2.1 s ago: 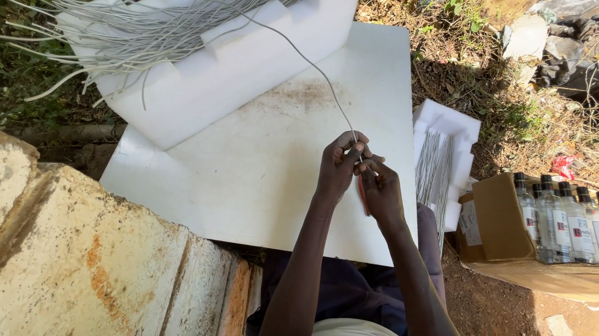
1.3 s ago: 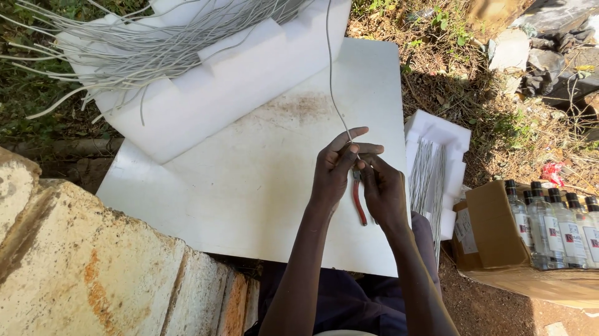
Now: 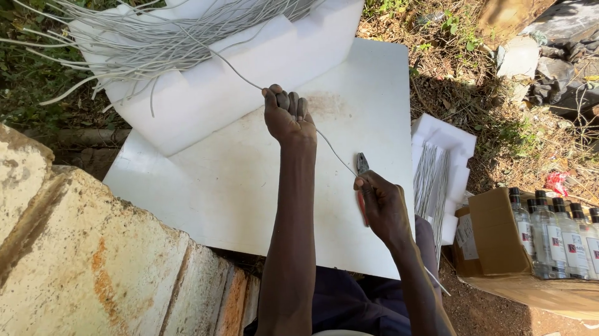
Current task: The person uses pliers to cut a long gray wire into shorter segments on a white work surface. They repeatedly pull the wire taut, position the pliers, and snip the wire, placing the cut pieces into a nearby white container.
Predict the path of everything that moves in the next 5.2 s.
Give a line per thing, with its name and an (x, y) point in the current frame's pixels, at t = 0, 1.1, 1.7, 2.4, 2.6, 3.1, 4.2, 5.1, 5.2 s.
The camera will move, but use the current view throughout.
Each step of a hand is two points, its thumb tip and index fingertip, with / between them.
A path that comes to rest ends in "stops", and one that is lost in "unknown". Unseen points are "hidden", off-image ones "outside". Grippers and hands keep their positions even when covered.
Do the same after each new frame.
long gray wire: (314, 129) (321, 124) (331, 113) (352, 141) (356, 140) (398, 189) (415, 205) (430, 216) (436, 215)
left hand: (264, 88)/(279, 90) (302, 83)/(319, 95) (311, 92)/(330, 102) (333, 86)/(353, 103) (333, 91)/(354, 88) (304, 99)/(330, 104) (312, 113)/(325, 124) (289, 120)/(310, 120) (289, 122)/(311, 127)
right hand: (359, 179)/(355, 192) (357, 181)/(347, 187) (357, 158)/(350, 174) (361, 156)/(357, 177) (372, 152)/(368, 172) (364, 156)/(364, 158) (366, 162)/(360, 159) (373, 178)/(368, 174) (372, 176)/(368, 172)

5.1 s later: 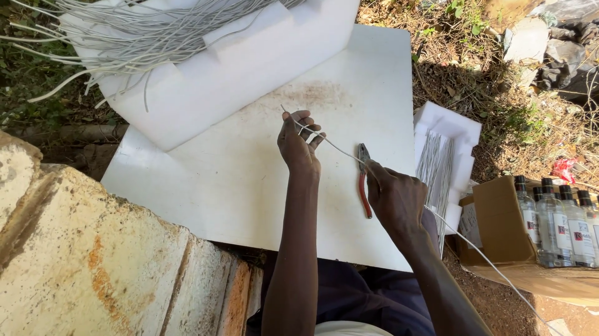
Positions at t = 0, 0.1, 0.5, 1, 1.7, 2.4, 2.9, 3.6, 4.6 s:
long gray wire: (431, 209) (437, 209) (428, 226) (444, 219) (457, 225) (482, 58) (437, 107) (328, 139) (228, 140)
left hand: (285, 114)/(307, 113) (285, 116)/(308, 120) (315, 117)/(337, 126) (306, 117)/(333, 130) (333, 127)/(341, 127) (426, 124)/(424, 87) (383, 125)/(390, 83) (315, 133)/(332, 125) (289, 137)/(307, 129)
right hand: (372, 172)/(367, 167) (371, 170)/(367, 166) (359, 158)/(355, 155) (357, 158)/(351, 157) (371, 164)/(363, 164) (569, 14)/(557, 24) outside (394, 149)/(383, 145) (356, 157)/(345, 156)

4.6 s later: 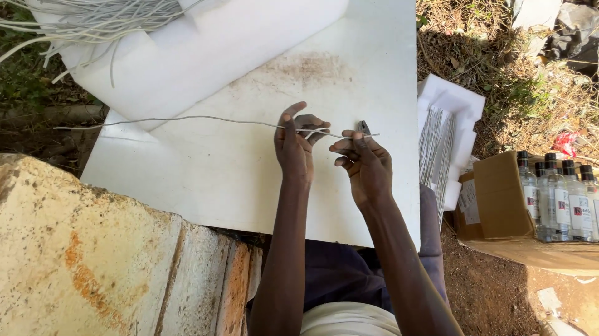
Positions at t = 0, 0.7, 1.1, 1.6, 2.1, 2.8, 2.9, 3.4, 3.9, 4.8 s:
long gray wire: (217, 119) (217, 138) (214, 127) (216, 125) (219, 126) (231, 143) (234, 142) (233, 132) (224, 130) (227, 126)
left hand: (284, 115)/(303, 105) (324, 121)/(347, 146) (359, 137)/(361, 129) (358, 142)/(357, 143) (357, 141)/(357, 144) (355, 135)/(350, 141) (358, 135)/(354, 140) (359, 138)/(359, 144) (359, 138)/(362, 142) (364, 152)/(365, 151)
right hand: (357, 135)/(345, 134) (366, 132)/(357, 130) (369, 133)/(362, 132) (365, 144)/(365, 151) (366, 147)/(365, 150) (383, 134)/(381, 137) (377, 136)/(376, 137) (371, 139)/(369, 149) (370, 138)/(361, 142) (371, 149)/(385, 158)

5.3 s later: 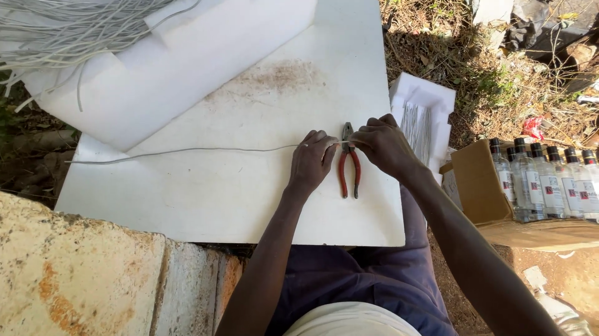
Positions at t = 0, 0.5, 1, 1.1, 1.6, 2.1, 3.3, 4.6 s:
long gray wire: (220, 148) (234, 152) (239, 141) (239, 141) (242, 141) (256, 142) stops
left hand: (339, 144)/(336, 143) (333, 142)/(329, 142) (333, 146)/(330, 152) (334, 148)/(331, 154) (320, 143)/(319, 146) (321, 145)/(322, 145) (314, 142)/(316, 137) (272, 138)/(295, 146)
right hand: (355, 147)/(353, 144) (361, 141)/(356, 141) (362, 153)/(350, 153) (363, 155)/(349, 154) (364, 147)/(361, 150) (340, 148)/(344, 155) (346, 143)/(349, 150) (318, 146)/(312, 148)

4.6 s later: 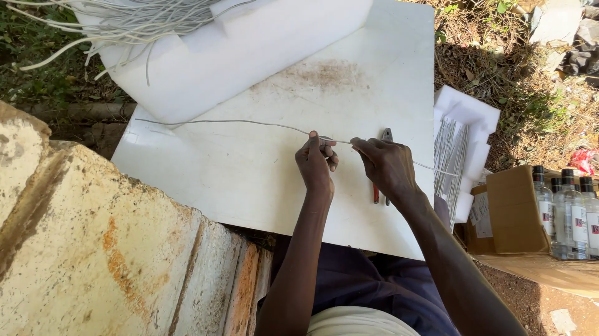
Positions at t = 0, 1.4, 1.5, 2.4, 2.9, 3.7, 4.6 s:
long gray wire: (299, 131) (276, 127) (273, 127) (286, 131) (292, 138) (282, 144) (280, 140)
left hand: (314, 132)/(335, 143) (337, 133)/(353, 140) (336, 133)/(351, 140) (330, 133)/(346, 140) (348, 141)/(357, 145) (343, 147)/(350, 151) (337, 147)/(345, 150)
right hand: (359, 146)/(352, 147) (362, 145)/(367, 158) (360, 145)/(364, 158) (361, 145)/(356, 153) (361, 149)/(370, 164) (351, 153)/(361, 167) (350, 153)/(356, 165)

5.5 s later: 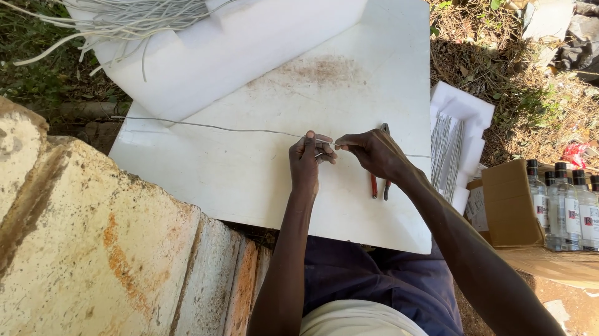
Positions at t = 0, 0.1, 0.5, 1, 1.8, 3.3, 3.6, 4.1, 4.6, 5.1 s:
long gray wire: (271, 132) (271, 131) (275, 149) (266, 143) (250, 138) (243, 132) (244, 133) (244, 124) (249, 122) (268, 132)
red-handled pliers: (380, 166) (380, 166) (380, 166) (380, 160) (415, 166) (427, 151) (427, 149) (410, 135) (405, 139) (418, 140)
left hand: (310, 131)/(330, 140) (308, 132)/(328, 140) (316, 145)/(333, 154) (335, 134)/(336, 131) (331, 127)/(331, 130) (331, 127)/(331, 129) (335, 128)/(334, 129) (336, 125)/(335, 128) (337, 123)/(336, 127) (345, 122)/(344, 124)
right hand: (345, 147)/(336, 150) (342, 148)/(333, 150) (355, 138)/(350, 143) (380, 144)/(379, 132) (410, 168)/(409, 158) (416, 161)/(429, 146) (415, 163)/(431, 146) (411, 157)/(415, 129) (408, 158)/(408, 131) (406, 158)/(421, 137)

